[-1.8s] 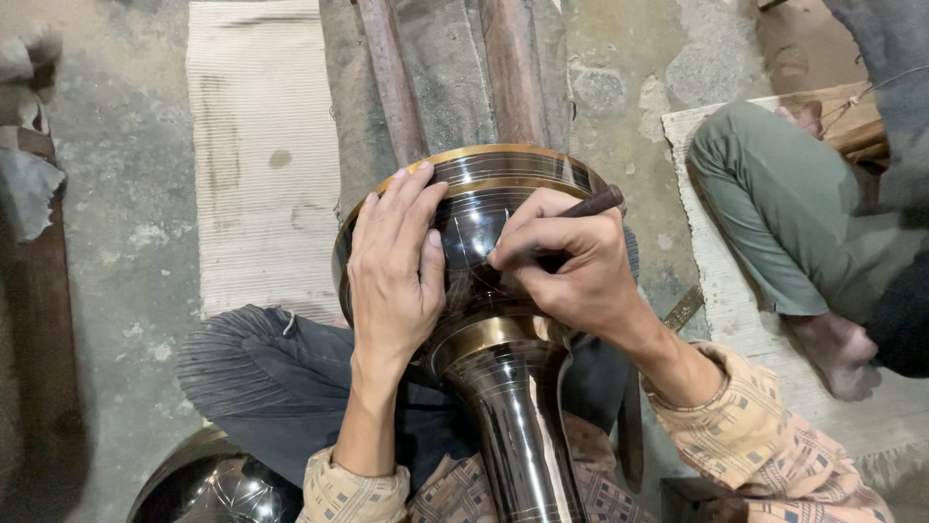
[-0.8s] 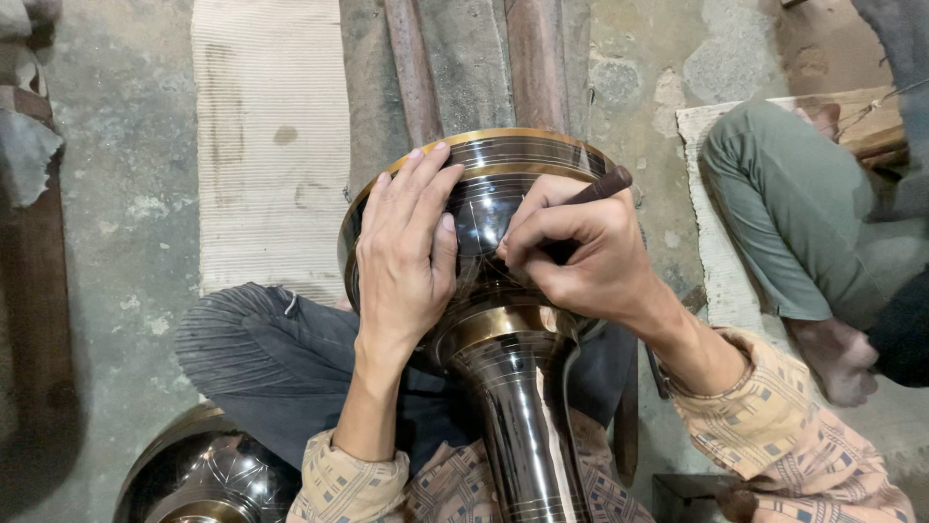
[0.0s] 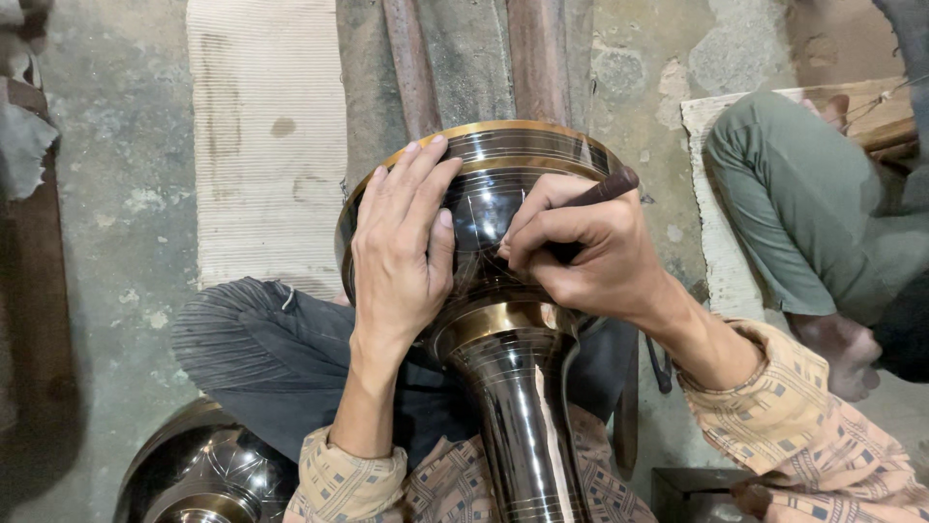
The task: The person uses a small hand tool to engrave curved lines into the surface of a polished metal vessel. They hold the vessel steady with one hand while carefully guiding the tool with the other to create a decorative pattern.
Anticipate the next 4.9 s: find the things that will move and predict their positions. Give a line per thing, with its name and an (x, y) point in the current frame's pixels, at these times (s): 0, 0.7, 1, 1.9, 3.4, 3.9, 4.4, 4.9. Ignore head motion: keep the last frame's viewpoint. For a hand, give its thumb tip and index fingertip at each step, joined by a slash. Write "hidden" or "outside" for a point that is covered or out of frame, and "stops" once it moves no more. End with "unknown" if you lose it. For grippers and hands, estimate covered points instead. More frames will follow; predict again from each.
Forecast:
dark-handled engraving tool: (575, 208) (581, 218) (589, 222) (594, 238) (637, 276) (634, 280) (635, 281) (629, 287)
right hand: (532, 251)/(513, 254) (541, 265)/(528, 273) (534, 266)/(531, 273) (549, 279)/(545, 288) (578, 254)/(587, 254) (573, 253)/(582, 258) (572, 256)/(581, 261) (565, 263)/(575, 271)

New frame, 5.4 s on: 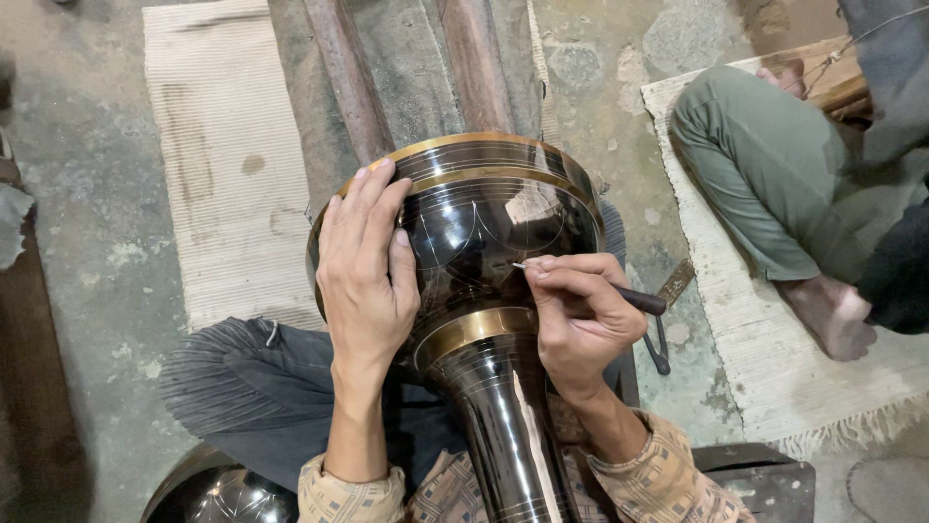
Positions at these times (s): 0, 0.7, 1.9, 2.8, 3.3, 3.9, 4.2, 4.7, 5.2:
black metal vase with brass bands: (467, 288) (467, 288) (465, 288) (466, 289) (468, 290) (476, 290) (467, 294) (486, 288) (482, 287)
dark-handled engraving tool: (592, 286) (584, 295) (578, 298) (571, 302) (576, 298) (643, 247) (625, 248) (645, 196) (630, 170)
left hand: (396, 232)/(402, 178) (397, 233)/(401, 177) (396, 232)/(402, 176) (396, 229)/(402, 176) (400, 231)/(404, 178) (437, 417)/(486, 324) (512, 447)/(542, 404) (557, 433)/(560, 429) (550, 433)/(548, 433)
right hand: (531, 269)/(537, 274) (519, 278)/(528, 285) (516, 285)/(519, 290) (506, 292)/(511, 295) (511, 292)/(517, 295) (610, 237)/(609, 220) (594, 235)/(589, 223) (595, 193)/(594, 178) (571, 176)/(579, 158)

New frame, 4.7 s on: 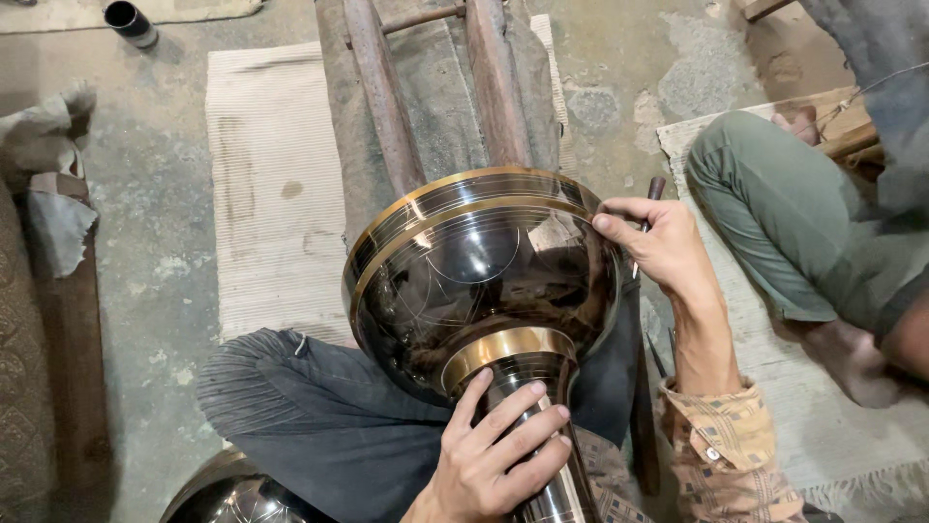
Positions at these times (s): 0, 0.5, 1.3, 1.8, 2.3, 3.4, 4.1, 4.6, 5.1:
dark-handled engraving tool: (646, 225) (629, 201) (601, 233) (564, 228) (563, 232) (565, 234) (571, 247) (571, 257) (573, 265)
left hand: (557, 445)/(560, 441) (551, 447)/(547, 444) (499, 516)/(508, 377) (443, 259)/(444, 217) stops
right hand: (598, 222)/(598, 208) (574, 206)/(582, 190) (548, 248)/(558, 200) (506, 247)/(506, 216) (504, 243)/(512, 243) (507, 246)/(517, 252) (510, 263)/(519, 270) (508, 265)/(520, 276) (512, 275)/(524, 286)

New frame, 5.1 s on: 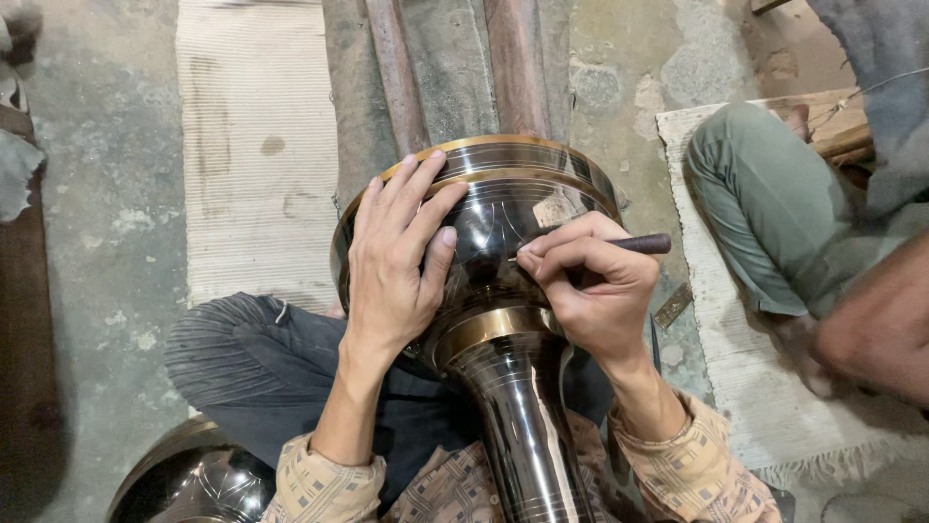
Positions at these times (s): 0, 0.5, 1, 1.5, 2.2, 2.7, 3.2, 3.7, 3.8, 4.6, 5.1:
dark-handled engraving tool: (592, 251) (593, 266) (593, 270) (592, 288) (596, 197) (530, 208) (522, 212) (520, 213) (518, 213) (529, 218) (538, 225)
left hand: (452, 225)/(457, 182) (451, 224)/(456, 182) (451, 224)/(456, 182) (451, 224)/(456, 182) (436, 221)/(451, 184) stops
right hand: (525, 257)/(538, 269) (526, 269)/(539, 284) (524, 271)/(540, 284) (524, 285)/(537, 300) (536, 226)/(543, 227) (483, 246)/(475, 250) (482, 244)/(470, 253) (489, 250)/(474, 260) (484, 248)/(469, 258) (504, 263)/(491, 271) (507, 267)/(494, 277)

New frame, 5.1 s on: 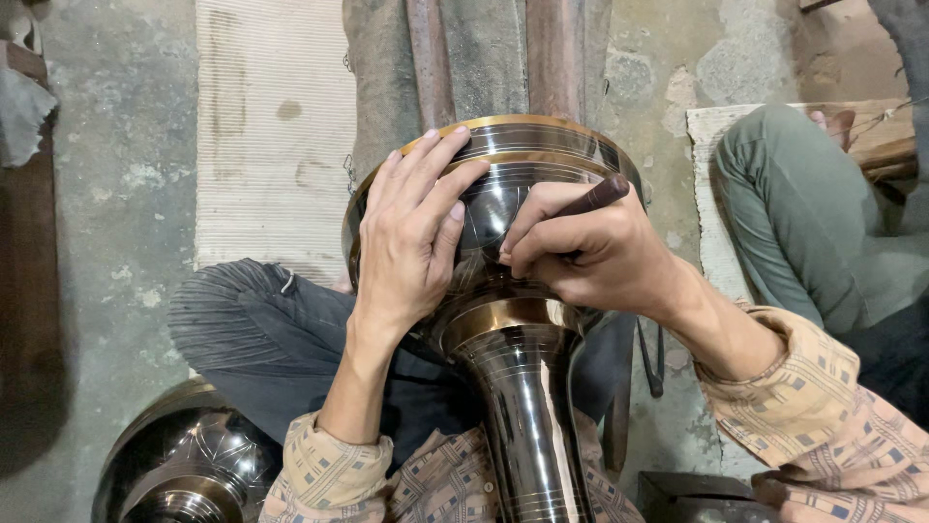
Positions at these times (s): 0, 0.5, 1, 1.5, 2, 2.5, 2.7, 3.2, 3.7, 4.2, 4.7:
dark-handled engraving tool: (569, 218) (572, 224) (581, 229) (592, 239) (598, 246) (606, 249) (651, 253) (650, 274) (648, 277) (644, 284) (638, 290)
right hand: (532, 258)/(519, 267) (532, 261)/(523, 268) (543, 267)/(532, 273) (545, 278)/(544, 281) (547, 284)/(549, 288) (558, 286)/(561, 290) (586, 243)/(598, 256) (591, 251)/(600, 264) (586, 250)/(597, 268) (583, 257)/(593, 277) (577, 264)/(584, 284)

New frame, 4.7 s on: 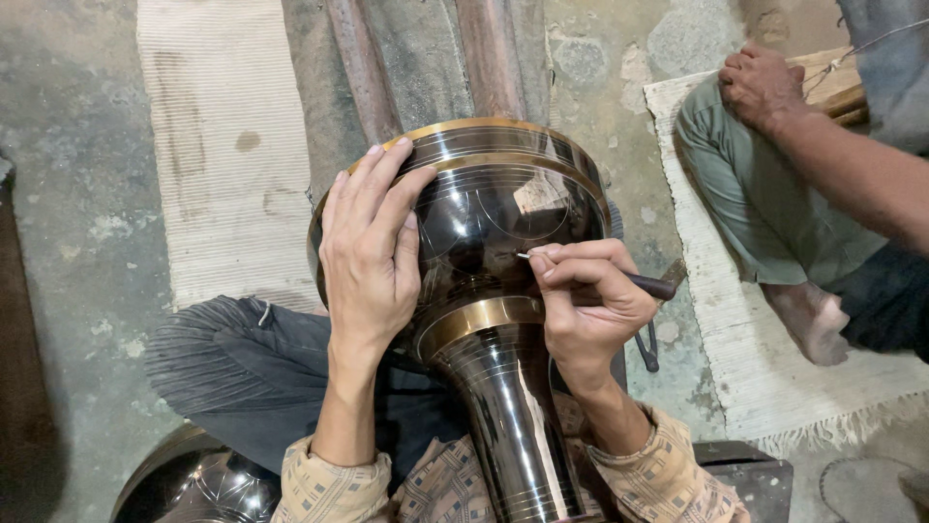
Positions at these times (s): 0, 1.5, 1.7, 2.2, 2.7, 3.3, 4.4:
dark-handled engraving tool: (599, 273) (577, 275) (555, 232) (512, 206) (511, 207) (507, 203) (520, 211)
right hand: (537, 255)/(545, 274) (511, 273)/(521, 285) (495, 253)/(498, 262) (467, 240)/(457, 249) (468, 239)/(458, 250) (480, 249)/(465, 254) (490, 260)/(482, 267)

